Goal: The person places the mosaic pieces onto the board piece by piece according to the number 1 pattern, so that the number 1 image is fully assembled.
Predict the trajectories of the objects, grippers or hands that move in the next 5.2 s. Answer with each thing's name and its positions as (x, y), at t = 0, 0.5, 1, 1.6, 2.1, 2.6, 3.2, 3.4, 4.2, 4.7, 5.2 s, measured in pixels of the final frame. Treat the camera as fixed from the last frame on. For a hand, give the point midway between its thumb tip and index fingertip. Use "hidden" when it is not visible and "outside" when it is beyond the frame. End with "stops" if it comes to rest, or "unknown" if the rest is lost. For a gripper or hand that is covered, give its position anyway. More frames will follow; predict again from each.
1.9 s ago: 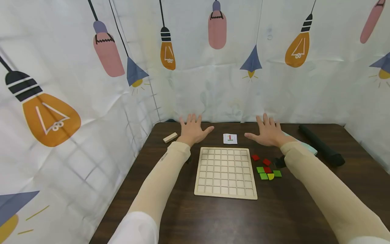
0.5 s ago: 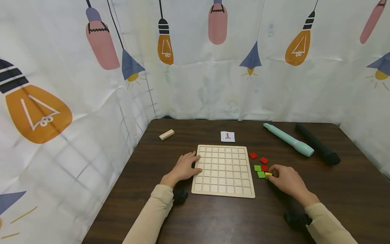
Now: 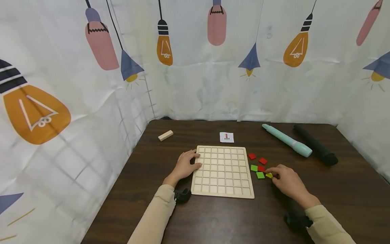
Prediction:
yellow quarter-circle mosaic piece: (269, 175) (270, 175) (269, 172) (244, 157) (227, 154) (219, 154) (214, 156) stops
right hand: (265, 178) (264, 179) (264, 175) (239, 160) (223, 155) (214, 155) (209, 157) (209, 157) (209, 157) (221, 158) (231, 156)

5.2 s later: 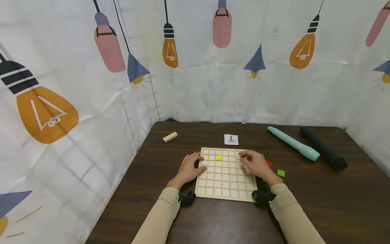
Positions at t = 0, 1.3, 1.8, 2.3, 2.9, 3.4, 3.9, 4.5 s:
red square mosaic piece: (256, 159) (256, 159) (255, 159) (254, 156) (235, 160) (231, 161) (226, 158) (226, 158)
right hand: (235, 158) (253, 159) (252, 161) (250, 157) (230, 162) (226, 163) (221, 160) (222, 160)

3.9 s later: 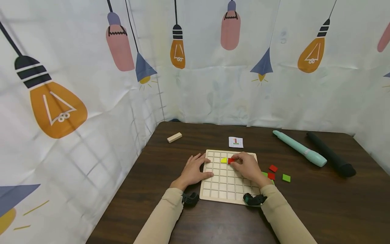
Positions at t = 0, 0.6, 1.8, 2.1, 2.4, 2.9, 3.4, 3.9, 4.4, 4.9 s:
red square mosaic piece: (274, 169) (274, 169) (274, 169) (274, 169) (274, 169) (274, 169) (274, 169) (274, 167) (273, 164) (268, 163)
right hand: (226, 163) (227, 162) (231, 160) (238, 160) (249, 161) (269, 161) (274, 167) (271, 170) (271, 166) (265, 164)

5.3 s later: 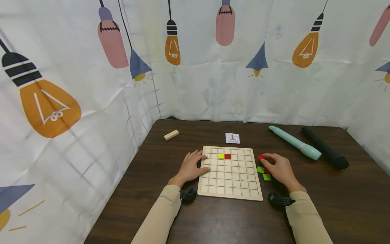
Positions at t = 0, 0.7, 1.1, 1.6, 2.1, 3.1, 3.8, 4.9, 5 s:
red square mosaic piece: (261, 158) (249, 158) (243, 160) (233, 163) (229, 162) stops
right hand: (258, 159) (245, 160) (238, 162) (228, 164) (223, 164) (223, 164) (223, 164) (242, 160) (243, 160)

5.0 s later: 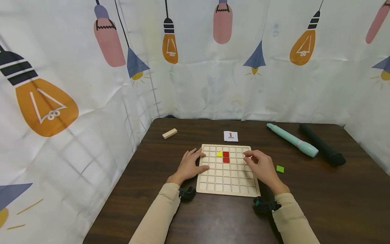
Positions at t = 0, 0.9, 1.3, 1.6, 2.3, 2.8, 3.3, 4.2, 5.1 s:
red square mosaic piece: (265, 168) (265, 168) (265, 168) (265, 168) (265, 166) (267, 164) (256, 161) (239, 167) (231, 167)
right hand: (240, 158) (262, 164) (267, 165) (265, 168) (262, 168) (264, 166) (252, 163) (234, 170) (225, 169)

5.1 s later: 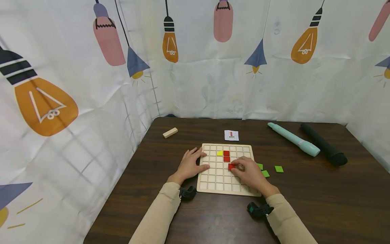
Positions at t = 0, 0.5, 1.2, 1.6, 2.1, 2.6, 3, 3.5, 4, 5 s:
right hand: (226, 169) (223, 167) (222, 166) (222, 166) (222, 166) (233, 162) (249, 161) (261, 162) (271, 162) (275, 171)

